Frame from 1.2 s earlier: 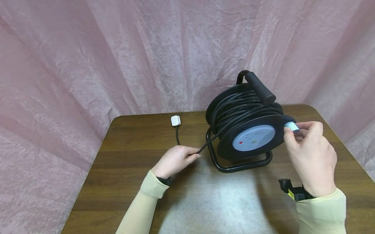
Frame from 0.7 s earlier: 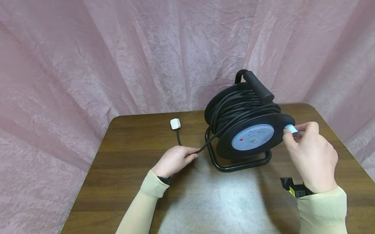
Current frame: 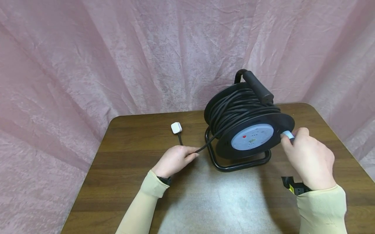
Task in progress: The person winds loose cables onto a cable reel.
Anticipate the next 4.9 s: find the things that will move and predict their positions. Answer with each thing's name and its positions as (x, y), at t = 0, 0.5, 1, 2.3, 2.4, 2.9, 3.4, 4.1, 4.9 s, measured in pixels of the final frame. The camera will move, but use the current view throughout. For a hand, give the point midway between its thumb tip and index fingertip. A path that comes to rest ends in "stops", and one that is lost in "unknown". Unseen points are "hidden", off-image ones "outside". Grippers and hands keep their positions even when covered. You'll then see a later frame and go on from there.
black cable end with white plug: (180, 140) (181, 139) (182, 139) (196, 148) (197, 148) (198, 146) (199, 145) (201, 143) (202, 143)
right hand: (289, 140) (284, 147) (280, 150) (263, 161) (260, 161) (251, 162) (246, 163) (243, 164) (236, 166)

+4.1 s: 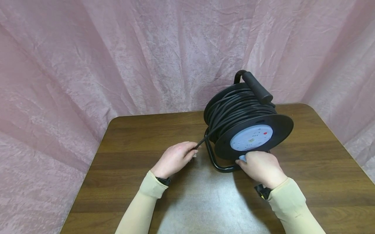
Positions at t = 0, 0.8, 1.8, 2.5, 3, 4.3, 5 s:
black cable end with white plug: (200, 143) (202, 144) (205, 148) (207, 146) (209, 143) (203, 132) (202, 135)
left hand: (197, 150) (199, 151) (203, 150) (203, 146) (203, 143) (194, 136) (142, 139)
right hand: (242, 165) (236, 166) (228, 166) (223, 164) (221, 162) (210, 154) (294, 139)

